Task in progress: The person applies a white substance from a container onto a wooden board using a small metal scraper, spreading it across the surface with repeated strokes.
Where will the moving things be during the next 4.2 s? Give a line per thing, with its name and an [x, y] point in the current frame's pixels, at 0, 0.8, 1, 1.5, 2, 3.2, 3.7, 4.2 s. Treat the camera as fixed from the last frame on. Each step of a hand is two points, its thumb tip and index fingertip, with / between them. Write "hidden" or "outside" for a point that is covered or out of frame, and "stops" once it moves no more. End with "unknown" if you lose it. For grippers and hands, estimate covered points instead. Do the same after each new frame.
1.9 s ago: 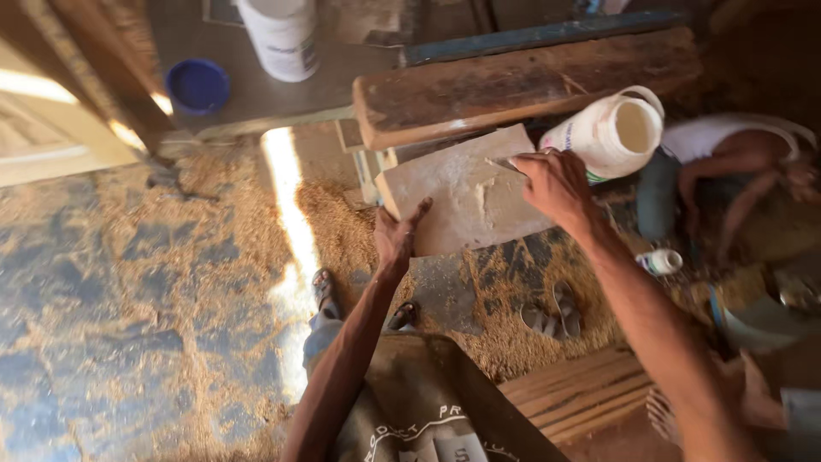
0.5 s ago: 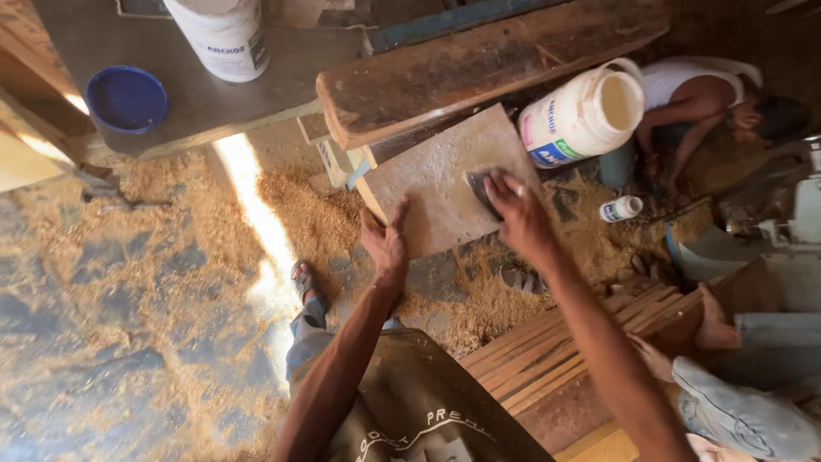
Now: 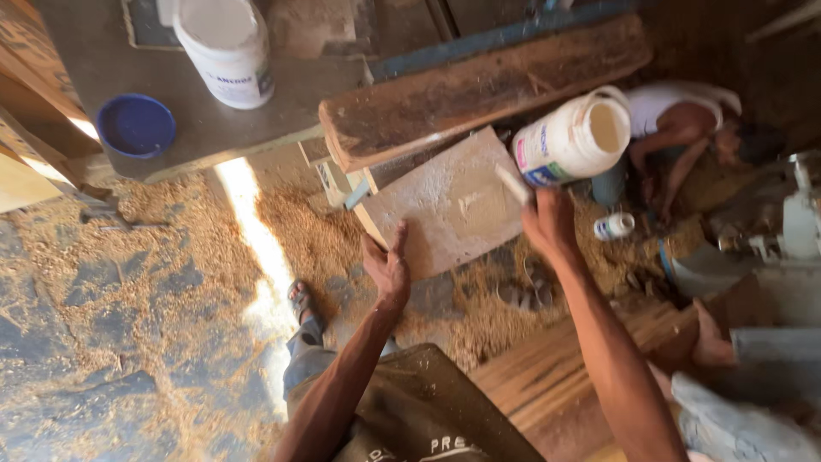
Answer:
small metal scraper: [516, 187] [476, 212] [465, 227] [465, 228] [516, 203] [462, 221] [487, 220] [496, 233]
left hand: [403, 226]/[386, 235] [387, 233]/[373, 240] [388, 232]/[375, 238] [394, 233]/[378, 230] [395, 232]/[377, 226] [385, 234]/[373, 238] [391, 229]/[373, 226] [385, 236]/[364, 237]
right hand: [524, 205]/[525, 199] [491, 228]/[484, 216] [485, 240]/[470, 224] [477, 237]/[472, 220] [521, 214]/[510, 193] [488, 228]/[468, 220] [501, 244]/[498, 205] [509, 247]/[498, 226]

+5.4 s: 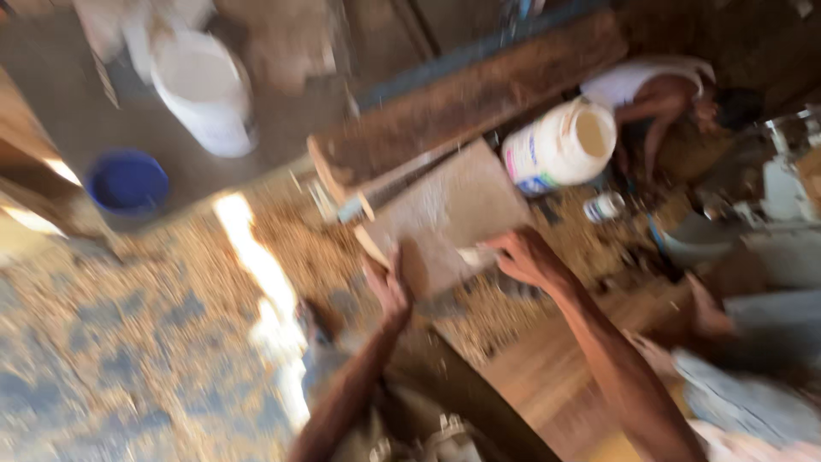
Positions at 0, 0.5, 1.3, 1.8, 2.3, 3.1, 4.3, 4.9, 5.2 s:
small metal scraper: [476, 254] [476, 265] [522, 261] [528, 275] [514, 312] [476, 310] [475, 280] [507, 278] [518, 270]
wooden mixing board with putty: [444, 218] [447, 234] [472, 205] [472, 205] [472, 205] [472, 205] [472, 205] [475, 207] [485, 216]
large round blue lid: [127, 184] [127, 184] [127, 184] [127, 184] [175, 185] [270, 48] [305, 39] stops
left hand: [397, 263]/[385, 249] [387, 263]/[376, 260] [469, 395]/[453, 381] [304, 295]/[269, 270] [184, 207]/[152, 150] [285, 96]/[246, 30] [383, 219]/[383, 196] [438, 179]/[452, 147] [451, 215]/[463, 171]
right hand: [505, 253]/[486, 239] [495, 283]/[482, 255] [532, 266]/[532, 255] [541, 278]/[536, 265] [529, 315]/[525, 295] [491, 314]/[488, 301] [492, 287]/[486, 273] [503, 287]/[503, 285] [516, 275]/[505, 280]

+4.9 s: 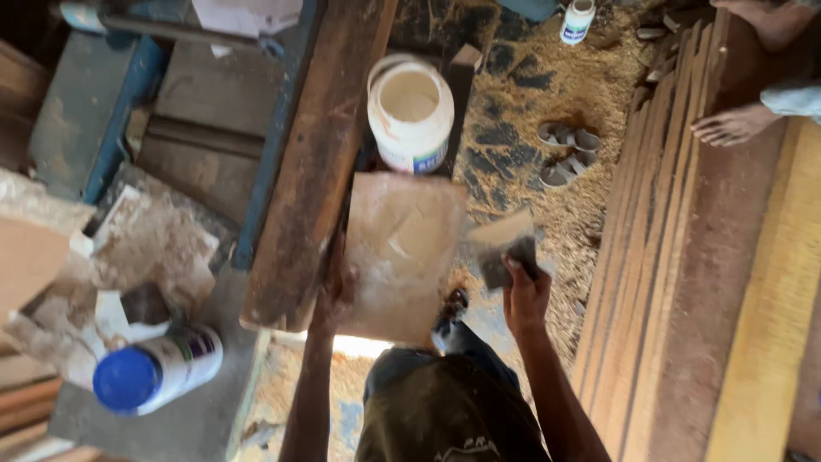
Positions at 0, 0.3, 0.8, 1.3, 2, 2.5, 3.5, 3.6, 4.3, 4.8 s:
small metal scraper: [504, 249] [510, 227] [499, 234] [496, 245] [494, 255] [509, 276] [573, 258] [571, 253] [546, 263] [544, 247]
wooden mixing board with putty: [400, 259] [424, 241] [429, 251] hidden hidden hidden [460, 238] [468, 234] stops
left hand: [356, 270]/[340, 236] [400, 271]/[374, 228] [416, 289]/[379, 242] unknown
right hand: [509, 261]/[507, 259] [512, 236]/[508, 247] [500, 248]/[497, 239] [493, 256]/[497, 236] [497, 269]/[500, 278] [511, 286]/[516, 289] [566, 239]/[539, 244] [564, 228]/[541, 238] [545, 250]/[537, 247] [546, 245]/[540, 249]

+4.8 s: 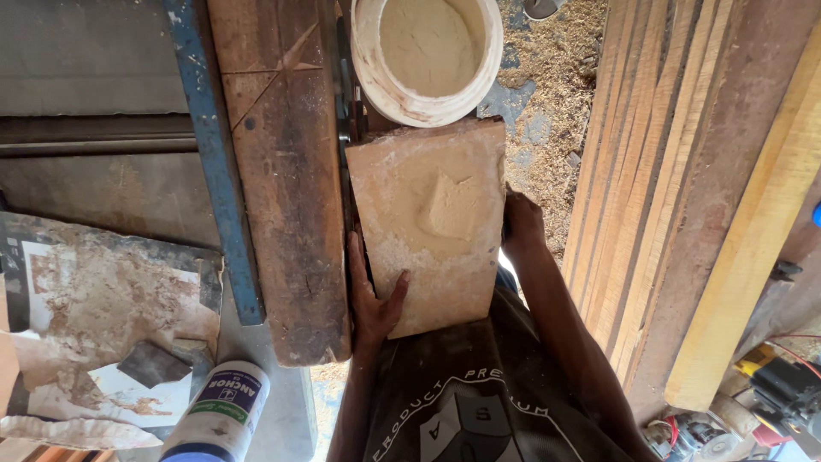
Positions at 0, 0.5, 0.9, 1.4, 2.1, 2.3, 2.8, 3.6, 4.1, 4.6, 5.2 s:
small metal scraper: [508, 193] [508, 208] [509, 220] [487, 225] [480, 211] [485, 213] [474, 215] [507, 233] [545, 181] [495, 222] [500, 259]
wooden mixing board with putty: [428, 227] [405, 245] [403, 240] [408, 237] [409, 241] [415, 242] [407, 250] [402, 263] [413, 273] [425, 291] [425, 290]
left hand: [406, 273]/[354, 236] [388, 290]/[332, 255] [385, 286]/[330, 250] [391, 281]/[335, 245] [393, 281]/[334, 246] [397, 279]/[335, 245] [390, 286]/[327, 253] [387, 298]/[322, 266] [392, 306]/[328, 269] [400, 320]/[335, 287] [397, 320]/[330, 287]
right hand: [509, 190]/[503, 196] [531, 204]/[526, 202] [525, 232]/[526, 218] [485, 249]/[492, 208] [475, 243]/[487, 206] [476, 237]/[488, 223] [466, 242]/[479, 240] [523, 241]/[513, 219] [569, 195]/[576, 168] [522, 230]/[481, 221] [528, 264]/[496, 258]

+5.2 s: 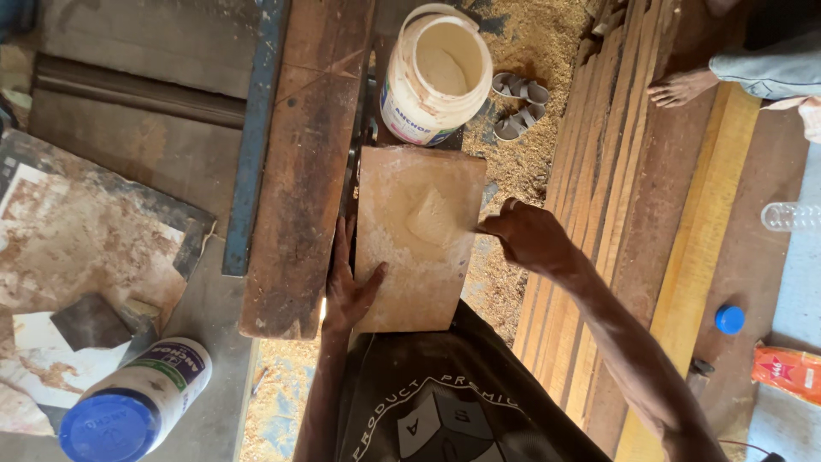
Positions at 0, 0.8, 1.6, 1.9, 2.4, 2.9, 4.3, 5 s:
small metal scraper: [477, 230] [480, 226] [450, 239] [444, 181] [478, 190] [486, 219] [439, 219] [460, 188]
wooden mixing board with putty: [416, 239] [416, 234] [414, 220] [410, 219] [427, 227] [431, 231] [401, 212] [401, 218]
left hand: [385, 267]/[337, 218] [386, 263]/[342, 219] [386, 252]/[343, 214] [386, 252]/[341, 213] [403, 258]/[350, 213] [402, 253]/[352, 208] [379, 241]/[332, 206] [386, 247]/[336, 209]
right hand: [499, 235]/[474, 229] [490, 258]/[471, 240] [476, 248]/[456, 239] [470, 187]/[436, 185] [502, 214]/[472, 202] [503, 215]/[471, 204] [467, 218]/[434, 214] [487, 199]/[456, 185]

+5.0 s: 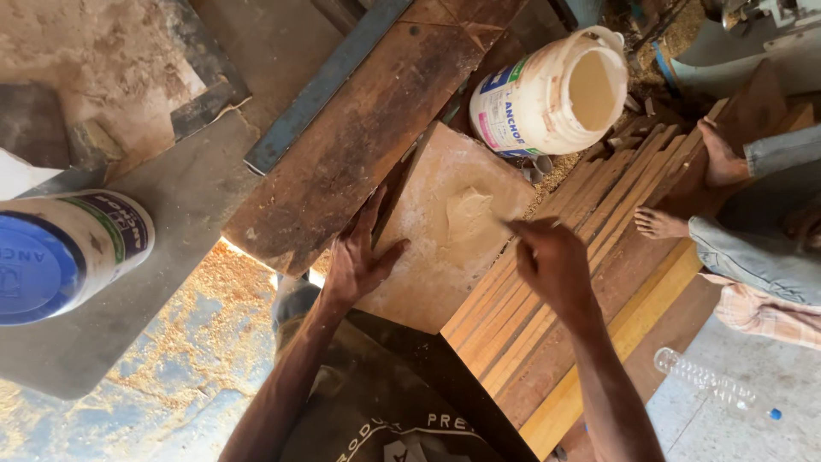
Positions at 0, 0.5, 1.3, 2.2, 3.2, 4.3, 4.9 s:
small metal scraper: [504, 225] [475, 227] [508, 257] [517, 242] [550, 234] [516, 266] [424, 232]
wooden mixing board with putty: [440, 227] [445, 219] [445, 231] [438, 232] [436, 231] [439, 232] [443, 173]
left hand: [408, 246]/[380, 186] [408, 239]/[380, 181] [405, 241]/[378, 185] [396, 241]/[387, 204] [390, 240]/[380, 202] [390, 238]/[375, 203] [409, 262]/[412, 220]
right hand: [523, 247]/[502, 221] [496, 255]/[472, 230] [521, 271]/[506, 252] [495, 262]/[510, 246] [544, 258]/[537, 228] [499, 273]/[500, 264] [428, 259]/[431, 266]

